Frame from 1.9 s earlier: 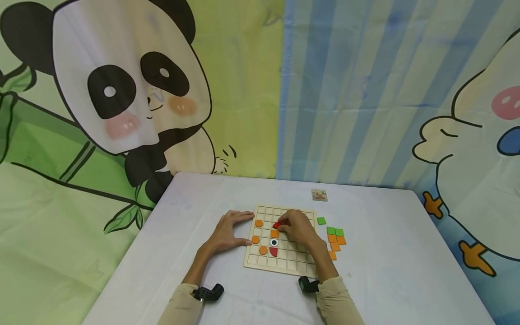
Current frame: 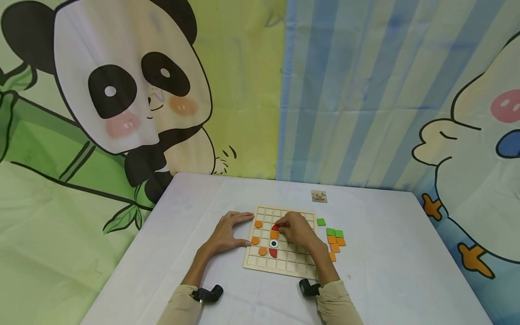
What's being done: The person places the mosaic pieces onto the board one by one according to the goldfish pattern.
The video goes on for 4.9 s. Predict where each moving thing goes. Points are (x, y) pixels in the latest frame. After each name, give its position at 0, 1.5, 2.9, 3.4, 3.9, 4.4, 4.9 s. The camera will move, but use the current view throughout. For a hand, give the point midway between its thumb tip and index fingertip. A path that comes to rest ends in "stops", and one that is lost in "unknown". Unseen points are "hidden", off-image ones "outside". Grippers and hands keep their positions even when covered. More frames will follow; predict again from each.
right hand: (274, 228) (288, 232) (310, 239) (315, 241) (319, 246) (323, 249) (328, 253)

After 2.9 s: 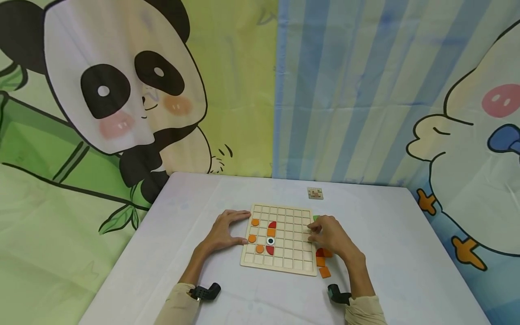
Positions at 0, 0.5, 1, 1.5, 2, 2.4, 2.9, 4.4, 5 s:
right hand: (307, 236) (311, 238) (316, 243) (320, 245) (325, 249) (327, 251) (328, 254) stops

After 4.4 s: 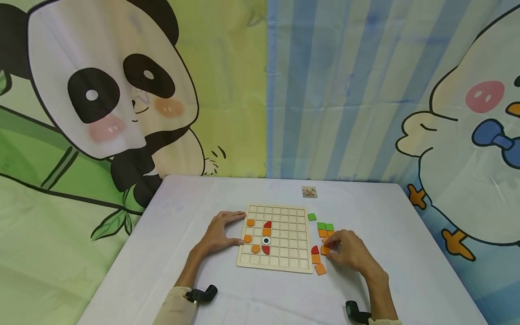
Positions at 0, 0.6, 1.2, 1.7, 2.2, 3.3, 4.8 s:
orange square mosaic tile: (325, 250) (322, 250) (315, 249) (309, 248) (303, 251) (292, 252) (281, 252)
right hand: (325, 254) (322, 253) (315, 251) (308, 251) (302, 254) (290, 254) (278, 253)

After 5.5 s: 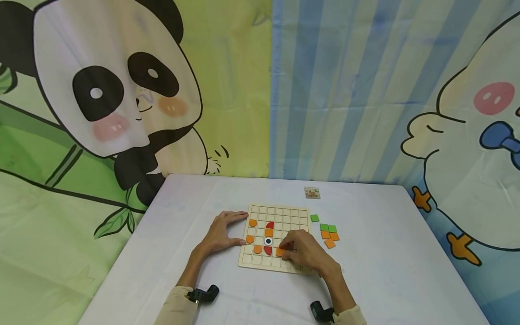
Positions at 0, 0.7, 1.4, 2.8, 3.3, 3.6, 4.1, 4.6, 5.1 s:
right hand: (278, 254) (276, 254) (274, 253) (273, 254) (279, 251) (289, 249) (303, 248) (315, 247) (325, 247)

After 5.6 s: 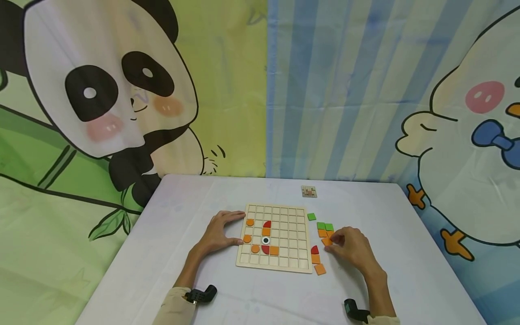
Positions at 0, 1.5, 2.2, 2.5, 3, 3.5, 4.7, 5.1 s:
orange square mosaic tile: (327, 242) (324, 243) (321, 241) (319, 240) (312, 240) (301, 241) (287, 242) (284, 242)
right hand: (327, 246) (324, 246) (322, 243) (319, 242) (312, 242) (302, 244) (287, 245) (284, 244)

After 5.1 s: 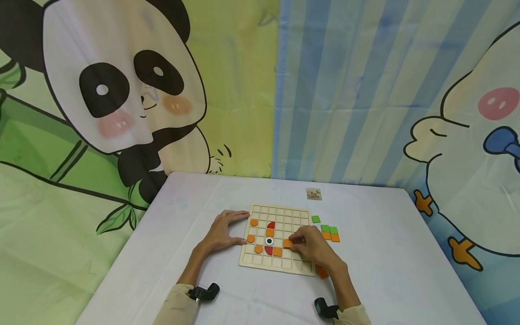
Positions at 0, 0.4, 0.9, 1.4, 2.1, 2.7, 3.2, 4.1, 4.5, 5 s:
right hand: (287, 246) (283, 244) (281, 244) (280, 244) (278, 244) (287, 243) (301, 244) (316, 248) (323, 255) (325, 267)

